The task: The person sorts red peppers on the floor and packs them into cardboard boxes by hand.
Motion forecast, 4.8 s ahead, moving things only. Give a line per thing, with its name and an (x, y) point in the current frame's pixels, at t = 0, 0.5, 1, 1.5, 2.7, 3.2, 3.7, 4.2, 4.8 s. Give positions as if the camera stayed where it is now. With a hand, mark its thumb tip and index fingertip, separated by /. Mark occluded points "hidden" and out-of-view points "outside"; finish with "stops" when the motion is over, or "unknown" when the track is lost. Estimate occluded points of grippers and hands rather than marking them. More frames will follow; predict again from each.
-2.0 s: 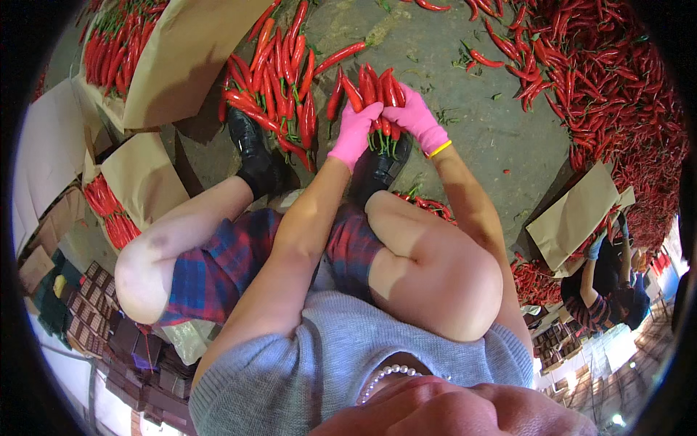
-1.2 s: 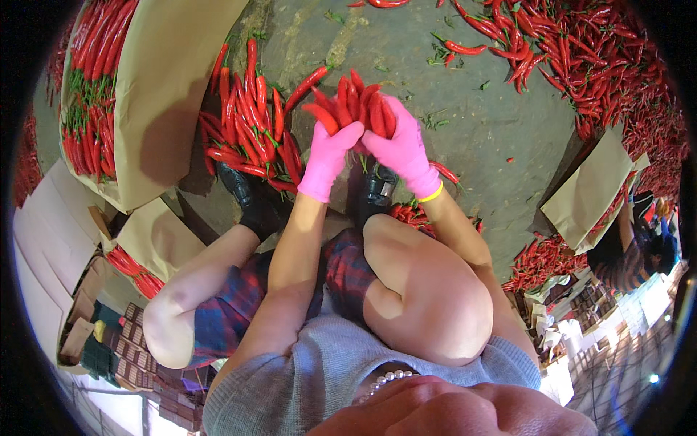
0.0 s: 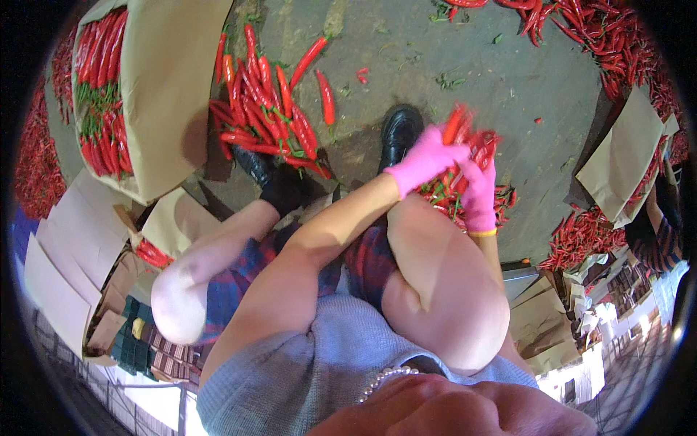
bunch of red peppers: (466, 150) (316, 84) (306, 87) (292, 47) (358, 159) (337, 136) (325, 142) (344, 144) (422, 141)
left hand: (460, 149)/(464, 140) (308, 85)/(309, 71) (299, 80)/(292, 68) (279, 42)/(259, 30) (356, 164)/(348, 146) (337, 140)/(329, 121) (330, 151)/(328, 130) (344, 142)/(357, 139) (417, 139)/(421, 117)
right hand: (458, 154)/(463, 133) (321, 92)/(309, 74) (309, 87)/(296, 71) (289, 48)/(276, 28) (365, 172)/(348, 156) (344, 149)/(331, 124) (337, 163)/(336, 124) (352, 156)/(364, 124) (416, 150)/(418, 115)

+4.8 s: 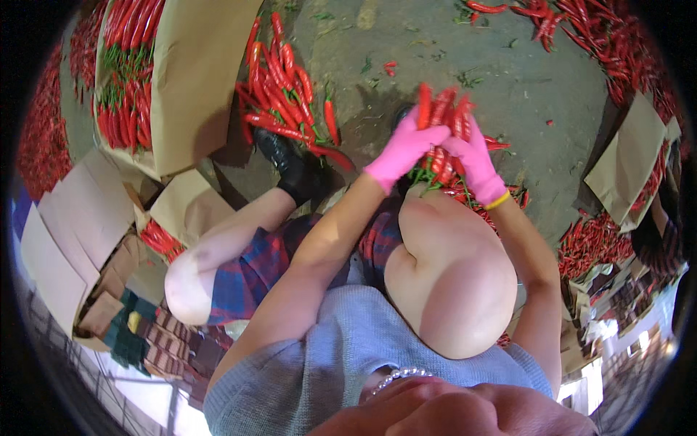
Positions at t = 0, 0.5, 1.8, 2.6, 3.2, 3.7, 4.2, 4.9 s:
bunch of red peppers: (444, 131) (369, 128) (393, 126) (371, 178) (191, 58) (150, 123) (147, 133) (146, 129)
left hand: (439, 128)/(443, 109) (362, 122)/(368, 111) (385, 109)/(402, 119) (370, 162)/(385, 180) (168, 73)/(188, 50) (140, 143)/(142, 110) (145, 158)/(152, 121) (130, 172)/(127, 164)
right hand: (439, 138)/(440, 107) (371, 130)/(359, 110) (386, 113)/(386, 96) (371, 160)/(359, 174) (165, 81)/(164, 42) (141, 138)/(136, 140) (158, 119)/(121, 146) (129, 117)/(125, 121)

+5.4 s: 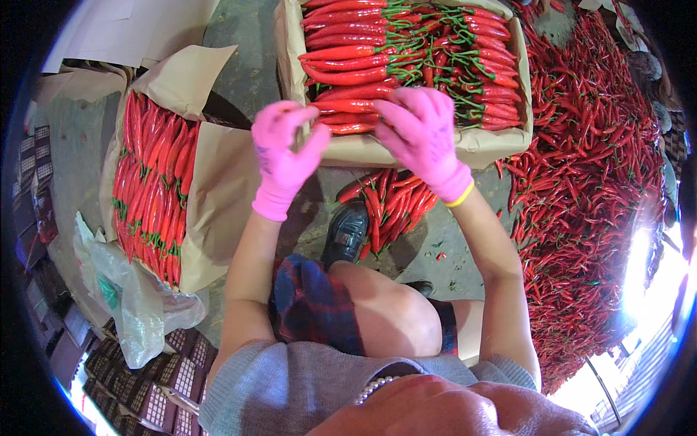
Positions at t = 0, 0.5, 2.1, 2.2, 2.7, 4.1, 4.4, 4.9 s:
single red pepper: hidden hidden hidden hidden (347, 104) (282, 172) (298, 151) (269, 72)
left hand: (320, 128)/(314, 112) (315, 139)/(311, 135) (326, 106)/(329, 93) (330, 104)/(334, 92) (262, 75)/(263, 52) (284, 151)/(309, 137) (304, 132)/(323, 114) (287, 51)/(293, 43)
right hand: (381, 126)/(378, 109) (395, 127)/(407, 121) (390, 126)/(389, 108) (426, 104)/(436, 80) (402, 122)/(412, 95) (372, 131)/(368, 115) (368, 126)/(362, 105) (419, 55)/(416, 41)

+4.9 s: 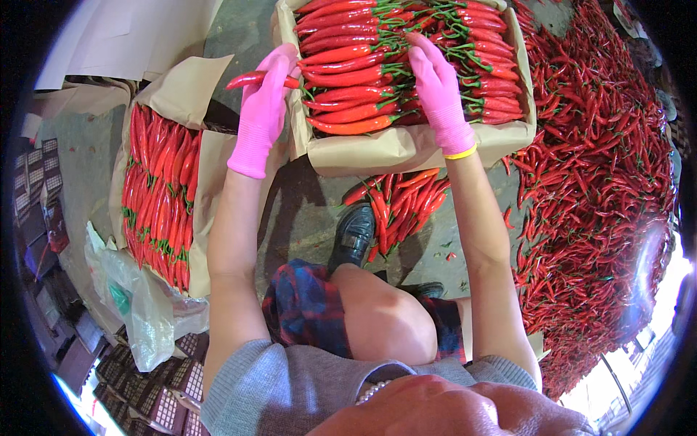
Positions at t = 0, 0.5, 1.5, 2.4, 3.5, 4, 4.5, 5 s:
single red pepper: (264, 78) (288, 121) (451, 242) hidden hidden hidden hidden hidden
bunch of red peppers: hidden hidden hidden hidden (409, 136) (399, 174) (324, 163) (360, 168)
small handful of red peppers: hidden hidden hidden hidden (458, 202) (453, 166) (432, 157) (389, 237)
left hand: (279, 57)/(285, 48) (298, 98)/(322, 85) (414, 221)/(437, 235) (392, 151)/(391, 134) (405, 142)/(404, 131) (408, 187)/(395, 174) (339, 178)/(334, 169) (356, 182)/(351, 169)
right hand: (411, 51)/(408, 37) (410, 65)/(408, 45) (464, 238)/(456, 235) (458, 215)/(464, 199) (463, 215)/(466, 202) (457, 181)/(456, 169) (429, 179)/(431, 164) (401, 245)/(390, 228)

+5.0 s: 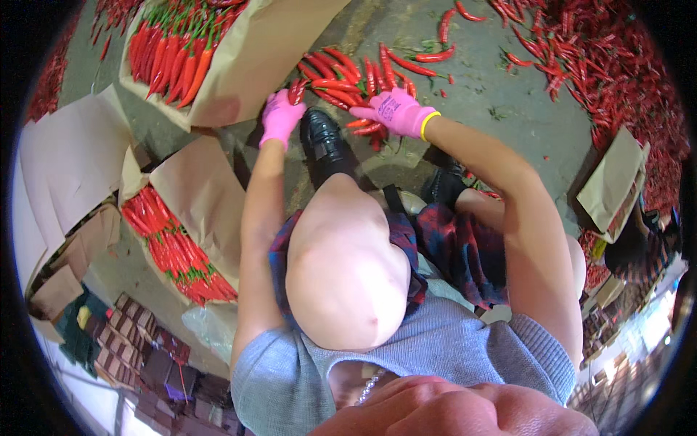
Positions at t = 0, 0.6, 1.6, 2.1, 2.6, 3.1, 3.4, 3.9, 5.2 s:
bunch of red peppers: (295, 93) (259, 127) (344, 43) (374, 32) (389, 77) (397, 112) (421, 92) (402, 110) (379, 103)
small handful of red peppers: (368, 122) (427, 51) (457, 51) (458, 82) hidden hidden hidden hidden hidden
left hand: (300, 105)/(291, 100) (284, 125)/(277, 118) (368, 48)/(363, 49) (388, 44)/(380, 40) (380, 76)/(374, 70) (402, 107)/(401, 100) (425, 93)/(419, 85) (407, 109)/(401, 98) (378, 96)/(379, 89)
right hand: (386, 120)/(361, 114) (425, 64)/(429, 51) (452, 66)/(461, 57) (448, 93)/(453, 81) (377, 82)/(379, 72) (400, 115)/(405, 102) (425, 98)/(425, 84) (409, 115)/(404, 105) (387, 107)/(385, 103)

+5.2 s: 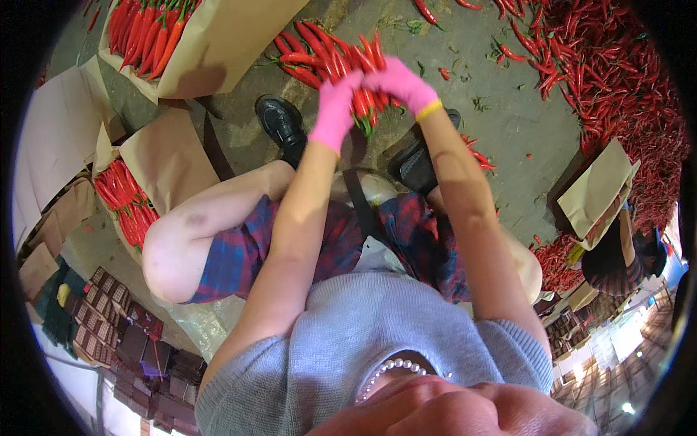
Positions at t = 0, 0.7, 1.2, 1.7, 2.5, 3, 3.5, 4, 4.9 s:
bunch of red peppers: (360, 80) (381, 106) (377, 97) (390, 108) (338, 32) (384, 111) (371, 159) (349, 28) outside
left hand: (360, 72)/(362, 65) (373, 104)/(377, 97) (380, 94)/(369, 75) (391, 101)/(385, 81) (336, 26)/(328, 15) (384, 91)/(394, 102) (368, 137)/(382, 152) (360, 15)/(369, 16) outside
right hand: (368, 84)/(366, 81) (380, 113)/(381, 98) (385, 106)/(383, 83) (391, 112)/(390, 96) (343, 32)/(338, 26) (390, 101)/(381, 97) (373, 144)/(357, 153) (361, 19)/(346, 12) outside

